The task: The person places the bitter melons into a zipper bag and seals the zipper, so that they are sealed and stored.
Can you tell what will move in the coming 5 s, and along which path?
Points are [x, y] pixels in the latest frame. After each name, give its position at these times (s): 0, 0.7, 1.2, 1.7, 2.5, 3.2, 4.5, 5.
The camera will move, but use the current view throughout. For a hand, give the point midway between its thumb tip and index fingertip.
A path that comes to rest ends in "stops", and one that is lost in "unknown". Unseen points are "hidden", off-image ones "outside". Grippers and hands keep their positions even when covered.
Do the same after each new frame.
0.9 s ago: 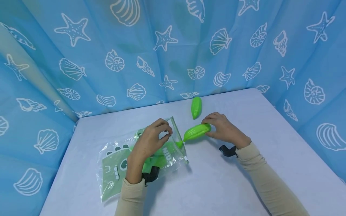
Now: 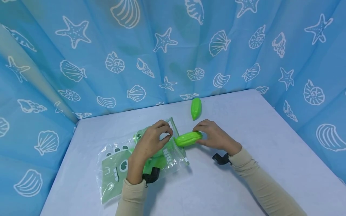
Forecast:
green bitter melon: [188, 139] [180, 143] [175, 144] hidden hidden hidden hidden hidden
green bitter melon: [196, 109] [196, 109] [196, 109] [196, 109] [196, 109] [195, 107] [195, 113] [193, 125]
right hand: [196, 137] [186, 142] [181, 143] [185, 131] [201, 113] [199, 110] [204, 115] [204, 123]

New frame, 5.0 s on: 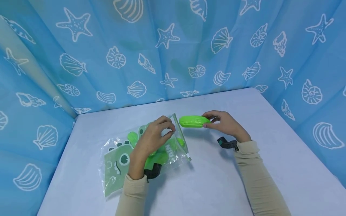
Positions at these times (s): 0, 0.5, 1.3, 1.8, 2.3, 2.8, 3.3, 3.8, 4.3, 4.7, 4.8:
clear zipper bag with green cartoon print: [146, 156] [146, 156] [146, 156] [146, 156] [146, 157] [146, 157] [146, 158] [146, 157] [150, 156] [156, 152] [160, 151]
green bitter melon: [194, 122] [197, 131] [189, 138] [183, 135] [177, 135] [174, 135] [169, 135] hidden hidden hidden hidden
right hand: [205, 120] [206, 128] [194, 135] [187, 133] [181, 134] [180, 134] [180, 133] [185, 126] [189, 121] [194, 116] [195, 115]

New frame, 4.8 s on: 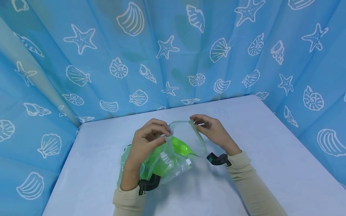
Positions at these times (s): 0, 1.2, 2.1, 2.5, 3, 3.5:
clear zipper bag with green cartoon print: [160, 158] [178, 158] [193, 139] [190, 138] [185, 137] [183, 139]
left hand: [171, 135] [162, 130] [163, 131] [147, 121] [138, 121] [138, 119]
right hand: [195, 122] [205, 128] [234, 107] [236, 107] [233, 104] [194, 111]

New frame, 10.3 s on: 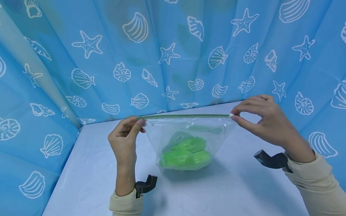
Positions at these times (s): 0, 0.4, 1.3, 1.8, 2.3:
clear zipper bag with green cartoon print: [187, 142] [187, 142] [186, 142] [185, 141] [185, 152]
right hand: [234, 118] [236, 119] [210, 152] [209, 147] [212, 148]

